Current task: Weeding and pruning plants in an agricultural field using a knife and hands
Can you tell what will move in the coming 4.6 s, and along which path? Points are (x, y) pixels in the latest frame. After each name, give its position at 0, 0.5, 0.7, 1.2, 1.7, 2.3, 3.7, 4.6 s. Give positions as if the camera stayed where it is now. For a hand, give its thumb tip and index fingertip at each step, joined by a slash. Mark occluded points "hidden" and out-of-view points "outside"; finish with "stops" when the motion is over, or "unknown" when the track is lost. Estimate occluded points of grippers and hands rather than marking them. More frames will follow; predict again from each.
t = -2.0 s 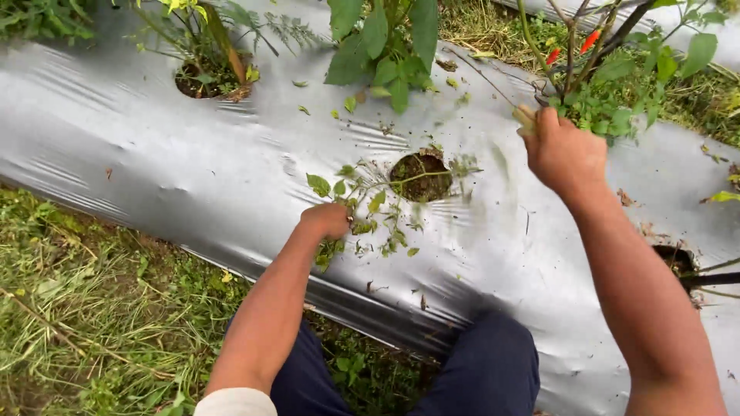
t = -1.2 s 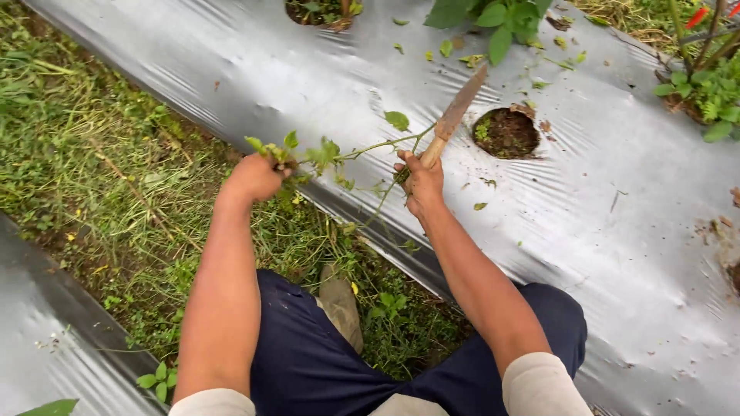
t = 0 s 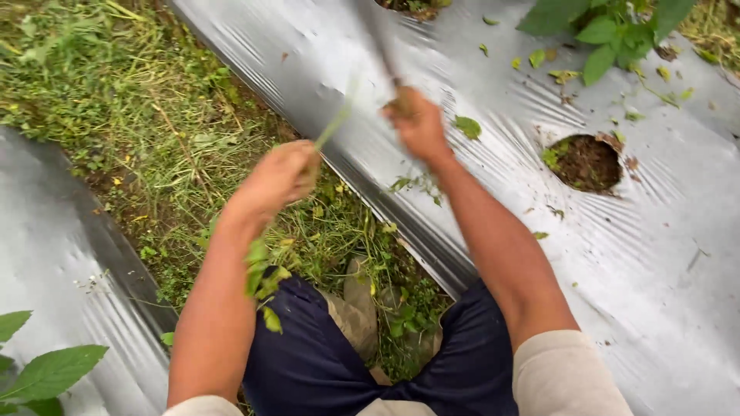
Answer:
rusty knife with wooden handle: (384, 52) (419, 38) (612, 57) outside outside outside outside outside
thin-stemmed weed with small leaves: (289, 196) (221, 217) hidden hidden hidden hidden hidden hidden
left hand: (306, 149)/(318, 163) (310, 137)/(287, 103) (432, 153)/(442, 118) (559, 162)/(564, 158) (456, 172)/(467, 156) (511, 154)/(525, 125) (524, 81)/(522, 43) (556, 178)/(547, 175)
right hand: (387, 110)/(395, 102) (398, 99)/(405, 80) (544, 99)/(552, 81) (734, 185)/(727, 186) outside outside outside/(727, 171) (730, 178)/(714, 176)

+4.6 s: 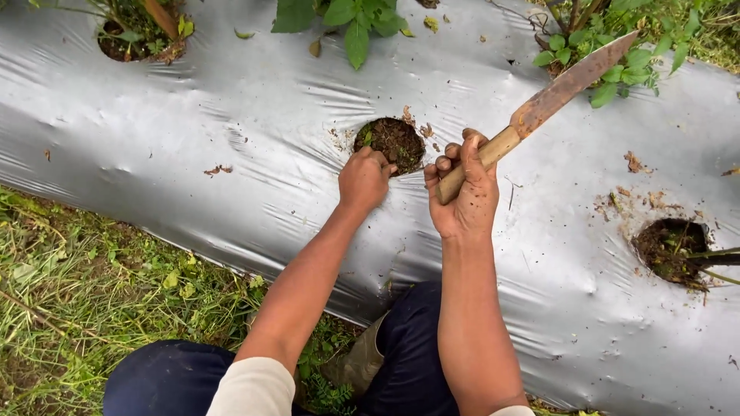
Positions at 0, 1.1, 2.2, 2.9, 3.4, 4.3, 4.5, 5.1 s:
rusty knife with wooden handle: (536, 113) (536, 100) (413, 107) outside outside outside outside outside
left hand: (390, 166)/(382, 166) (388, 218)/(396, 196) (294, 249)/(267, 237) outside outside outside outside outside
right hand: (479, 134)/(473, 133) (481, 125)/(473, 123) (382, 164)/(390, 157) (76, 401)/(83, 383) outside outside outside outside

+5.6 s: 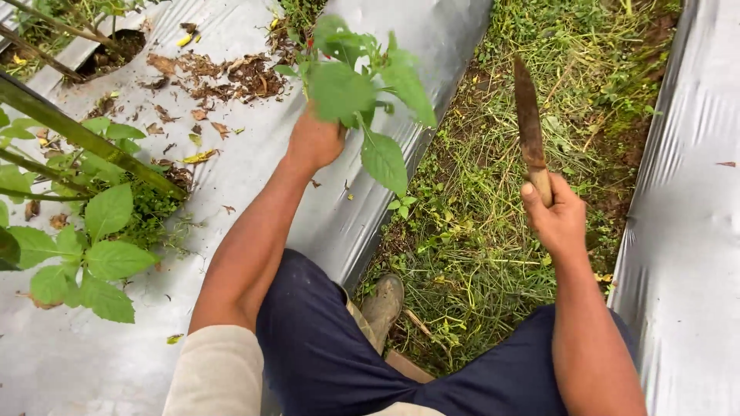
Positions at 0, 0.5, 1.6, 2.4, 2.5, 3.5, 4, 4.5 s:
rusty knife with wooden handle: (532, 139) (490, 142) (516, 250) (492, 236) (493, 235) (476, 203) (474, 203) (454, 218)
large broad-leaved weed: (364, 92) (386, 145) (436, 107) (463, 150) (473, 172) (452, 185) stops
left hand: (342, 128)/(335, 125) (358, 174)/(355, 178) (422, 132)/(431, 154) (429, 191)/(424, 180) (427, 191)/(428, 187) (375, 225)/(377, 220) (412, 321)/(425, 305) (342, 262)/(348, 237)
right hand: (522, 188)/(522, 181) (490, 188)/(492, 183) (500, 265)/(519, 251) (487, 257)/(499, 243) (481, 257)/(495, 244) (469, 246)/(476, 243) (468, 245)/(473, 243) (461, 255)/(474, 247)

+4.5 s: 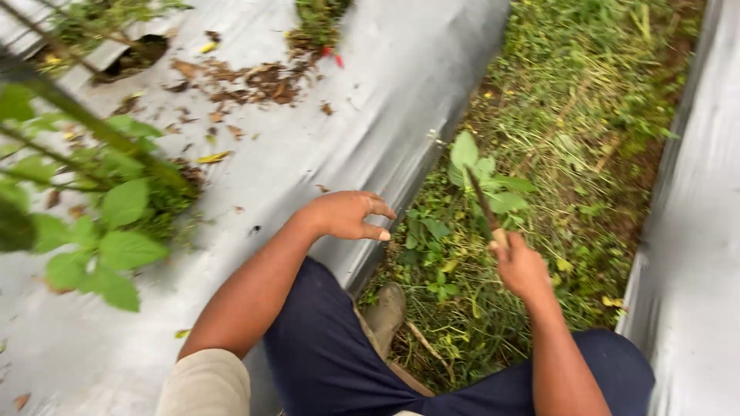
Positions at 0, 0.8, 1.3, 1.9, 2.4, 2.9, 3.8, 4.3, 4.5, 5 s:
rusty knife with wooden handle: (487, 211) (383, 122) (338, 115) (318, 133) (324, 148) (319, 130) (315, 115) (314, 128) (320, 128) (323, 136)
short weed with oval leaves: (102, 248) (102, 248) (102, 248) (221, 146) (243, 158) (233, 157) (329, 137) hidden hidden hidden
tall leafy weed: hidden hidden hidden (92, 77) (92, 77) (92, 77) (92, 77) (92, 77) (92, 77) (65, 68)
left hand: (388, 239)/(391, 219) (337, 216)/(351, 211) (318, 197)/(303, 199) (299, 172)/(245, 151) (267, 163)/(266, 174) (217, 158)/(211, 141) (367, 186)/(356, 175) (207, 155)/(201, 146) (183, 113)/(174, 113) (187, 107)/(179, 108)
right hand: (493, 246)/(505, 240) (420, 153)/(431, 134) (383, 135)/(374, 123) (350, 148)/(341, 138) (354, 156)/(344, 132) (354, 145)/(348, 127) (356, 135)/(345, 115) (354, 142)/(348, 127) (355, 143)/(351, 129) (356, 148)/(351, 135)

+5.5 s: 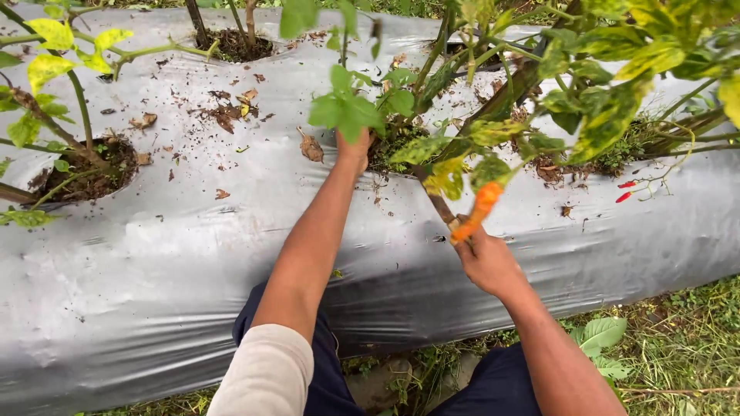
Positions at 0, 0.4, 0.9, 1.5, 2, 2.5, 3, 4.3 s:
rusty knife with wooden handle: (439, 206) (416, 193) (401, 174) (409, 167) (422, 182) (430, 192) (298, 263) outside
tall leafy weed: (345, 87) (334, 105) (340, 111) (226, 106) (353, 108) (333, 111) (167, 276) (144, 377)
left hand: (352, 113)/(343, 118) (346, 116)/(336, 116) (340, 120)/(340, 127) (252, 112)/(249, 113) (378, 168)/(339, 138) (335, 160)/(328, 144) (162, 387)/(168, 374) outside
right hand: (454, 239)/(461, 240) (419, 227)/(420, 214) (402, 188)/(407, 167) (431, 211)/(426, 187) (442, 221)/(439, 196) (446, 220)/(441, 191) (346, 288)/(325, 259) outside/(109, 410)

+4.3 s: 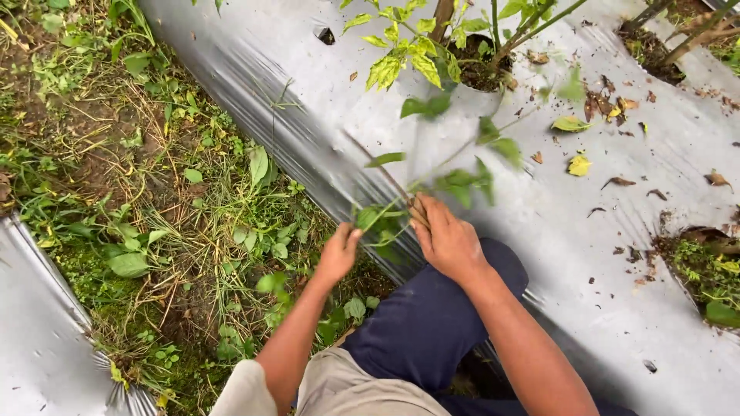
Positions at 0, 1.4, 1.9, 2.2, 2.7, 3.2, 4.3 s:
rusty knife with wooden handle: (391, 181) (330, 209) (331, 223) (403, 202) (325, 248) (411, 184) (542, 223)
tall leafy weed: (410, 191) (275, 253) (92, 230) (119, 257) (98, 178) (201, 229) (201, 229)
left hand: (361, 231)/(360, 231) (251, 261)/(248, 261) (73, 267)/(125, 251) (120, 255)/(167, 246) (110, 213)/(135, 209) (331, 197)/(299, 153) (373, 258)/(355, 258)
right hand: (415, 221)/(420, 194) (358, 228)/(369, 221) (339, 243)/(345, 223) (354, 243)/(363, 218) (345, 279)/(351, 267) (412, 224)/(414, 218) (525, 275)/(522, 253)

